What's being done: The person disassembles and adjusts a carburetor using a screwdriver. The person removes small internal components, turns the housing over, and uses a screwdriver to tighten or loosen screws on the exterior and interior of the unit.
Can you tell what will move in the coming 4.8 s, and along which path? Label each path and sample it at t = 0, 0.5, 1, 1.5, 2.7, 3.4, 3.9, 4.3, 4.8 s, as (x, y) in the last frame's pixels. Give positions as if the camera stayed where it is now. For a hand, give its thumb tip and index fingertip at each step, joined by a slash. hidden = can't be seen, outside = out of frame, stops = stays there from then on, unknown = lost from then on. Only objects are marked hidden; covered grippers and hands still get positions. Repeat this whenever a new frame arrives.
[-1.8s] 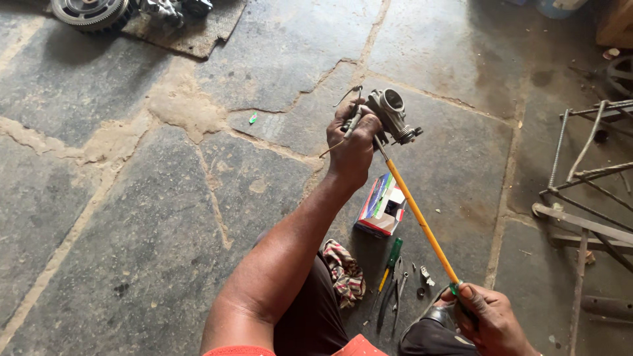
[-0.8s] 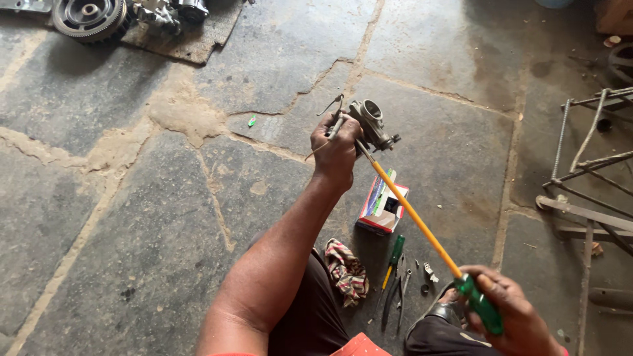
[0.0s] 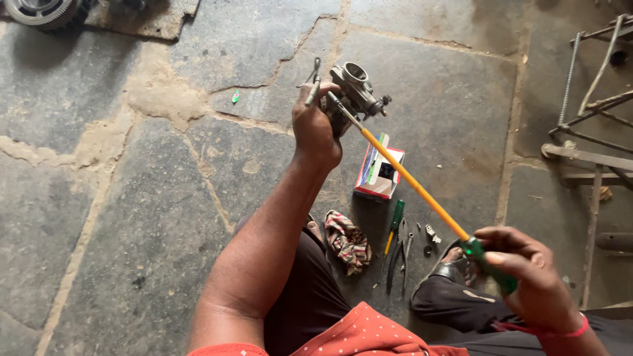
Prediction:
metal carburetor with wires: (353, 93) (367, 109) (385, 126) (393, 136) (403, 155) (445, 186) (447, 187) (440, 185) (440, 197)
long yellow screwdriver with green handle: (423, 194) (411, 209) (419, 226) (426, 236) (446, 241) (469, 187) (470, 185) (455, 185) (454, 195)
left hand: (325, 89)/(331, 89) (339, 100)/(351, 105) (358, 108)/(373, 116) (379, 120)/(386, 126) (398, 140)/(400, 146) (430, 177)/(443, 184) (434, 182)/(438, 190) (432, 183)/(438, 190) (437, 184)/(447, 193)
right hand: (489, 249)/(477, 231) (440, 280)/(443, 266) (439, 272)/(435, 276) (445, 255)/(420, 267) (438, 261)/(444, 262) (448, 200)/(446, 197) (443, 204)/(439, 199) (442, 203)/(440, 202) (444, 206)/(444, 205)

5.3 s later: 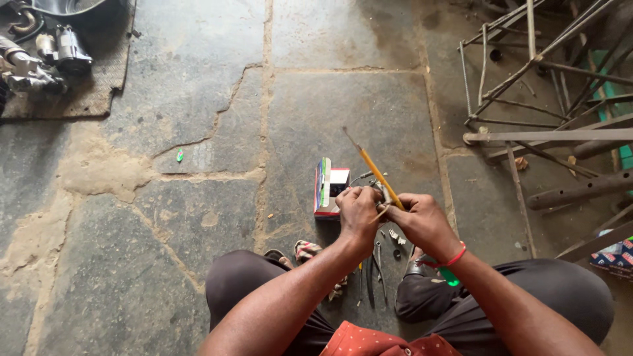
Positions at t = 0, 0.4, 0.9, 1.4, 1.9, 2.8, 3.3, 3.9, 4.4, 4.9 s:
metal carburetor with wires: (380, 196) (380, 190) (382, 190) (382, 193) (373, 169) (331, 165) (292, 157) (244, 147) (236, 138) (241, 136)
long yellow screwdriver with green handle: (394, 198) (395, 196) (396, 191) (394, 190) (405, 159) (405, 247) (410, 218) (381, 193) (372, 218) (336, 231)
left hand: (370, 192)/(378, 201) (370, 185)/(378, 192) (373, 183)/(378, 190) (374, 184)/(381, 192) (359, 162)/(371, 169) (311, 142)/(321, 145) unknown
right hand: (384, 208)/(382, 209) (382, 204)/(381, 204) (384, 201)/(384, 203) (387, 197)/(384, 204) (394, 181)/(396, 187) (394, 243)/(397, 250) (406, 215)/(402, 216) (409, 248)/(398, 229) (431, 283)/(419, 254) (405, 293)/(389, 261)

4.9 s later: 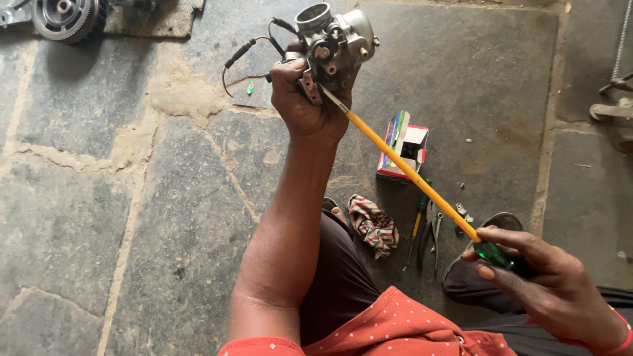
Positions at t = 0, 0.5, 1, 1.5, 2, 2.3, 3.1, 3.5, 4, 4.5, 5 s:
metal carburetor with wires: (329, 47) (330, 48) (326, 47) (333, 46) (341, 51) (346, 57) (327, 62) (340, 65) (319, 67) (343, 69) (383, 92)
long yellow screwdriver with green handle: (420, 183) (415, 186) (408, 204) (412, 219) (404, 209) (408, 202) (411, 195) (412, 207) (423, 190) (418, 195) (429, 228)
left hand: (299, 64)/(297, 41) (298, 66)/(298, 40) (291, 65)/(295, 40) (300, 65)/(299, 35) (314, 67)/(312, 40) (326, 69)/(329, 59) (301, 61)/(311, 51) (319, 66)/(313, 45) (287, 63)/(294, 51) (320, 72)/(314, 62) (367, 85)/(360, 72)
right hand: (489, 275)/(479, 234) (484, 267)/(474, 234) (479, 285)/(464, 251) (481, 283)/(446, 256) (462, 285)/(448, 253) (462, 285)/(450, 245) (478, 256)/(464, 219) (460, 248)/(436, 264) (509, 239)/(486, 215) (457, 257)/(465, 236) (445, 258)/(442, 266)

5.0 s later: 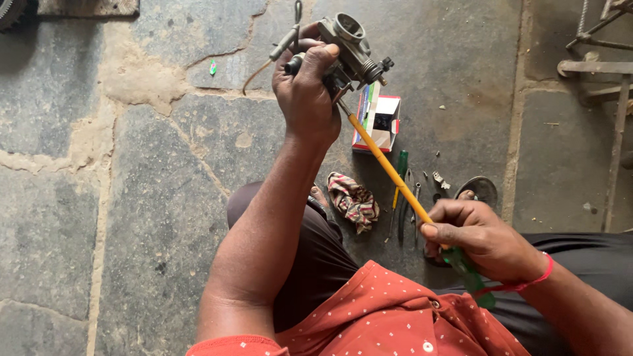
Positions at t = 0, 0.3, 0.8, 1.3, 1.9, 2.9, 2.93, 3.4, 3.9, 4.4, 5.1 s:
metal carburetor with wires: (346, 54) (358, 56) (375, 65) (384, 78) (390, 91) (361, 86) (362, 85) (331, 68) (332, 67) (354, 64) (345, 65)
long yellow screwdriver with green handle: (409, 196) (410, 196) (417, 209) (427, 224) (429, 245) (455, 228) (455, 226) (460, 211) (422, 216) (426, 226) (429, 229)
left hand: (327, 49)/(319, 34) (339, 53)/(333, 39) (356, 60)/(353, 51) (367, 68)/(360, 55) (373, 79)/(371, 69) (333, 68)/(355, 63) (333, 69)/(356, 64) (293, 53)/(317, 45) (282, 52)/(314, 43) (298, 53)/(323, 42) (290, 61)/(313, 49)
right hand: (427, 225)/(425, 233) (423, 212)/(416, 230) (415, 222)/(416, 223) (421, 213)/(422, 222) (418, 205)/(411, 217) (441, 207)/(438, 219) (442, 205)/(437, 218) (457, 189)/(445, 196) (425, 219)/(407, 187) (415, 204)/(394, 170) (419, 204)/(395, 174)

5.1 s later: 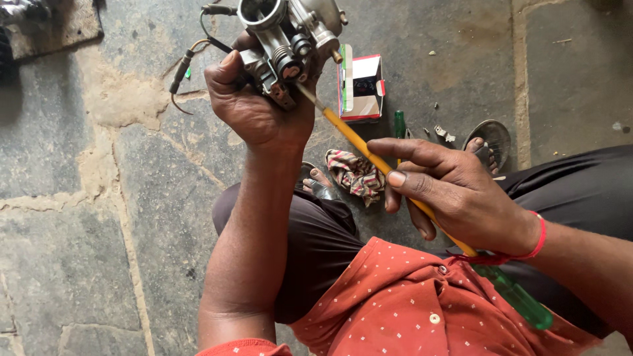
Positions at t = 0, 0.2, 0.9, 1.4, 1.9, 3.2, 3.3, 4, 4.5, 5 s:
metal carburetor with wires: (287, 44) (295, 45) (321, 53) (326, 56) (320, 55) (394, 109) (393, 110) (407, 133) (401, 140) (408, 153)
long yellow screwdriver with green handle: (417, 201) (417, 202) (407, 209) (416, 236) (416, 212) (424, 126) (427, 123) (464, 99) (466, 120) (488, 116)
left hand: (228, 58)/(244, 38) (234, 61)/(253, 39) (259, 71)/(280, 48) (266, 74)/(291, 55) (261, 70)/(283, 47) (369, 76)/(386, 90) (369, 74)/(387, 89) (383, 76)/(410, 92) (376, 76)/(409, 99) (399, 90)/(431, 110)
right hand: (399, 176)/(373, 148) (395, 174)/(369, 147) (377, 177)/(379, 192) (372, 195)/(379, 193) (377, 191)/(390, 187) (392, 144)/(386, 102) (396, 146)/(385, 100) (403, 138)/(412, 106) (395, 146)/(408, 109) (413, 147)/(424, 114)

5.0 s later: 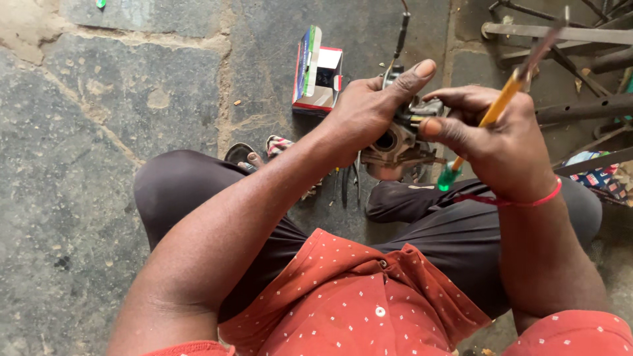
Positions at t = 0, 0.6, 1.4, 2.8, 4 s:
metal carburetor with wires: (401, 136) (378, 124) (386, 128) (388, 126) (381, 104)
long yellow screwdriver with green handle: (497, 111) (485, 125) (514, 125) (509, 134) (477, 134)
left hand: (422, 73)/(422, 103) (387, 69)/(389, 93) (395, 79)/(389, 106) (404, 77)/(392, 100) (381, 49)/(381, 73)
right hand: (428, 127)/(430, 102) (470, 118)/(471, 111) (462, 123)/(471, 117) (452, 135)/(460, 116) (422, 136)/(431, 109)

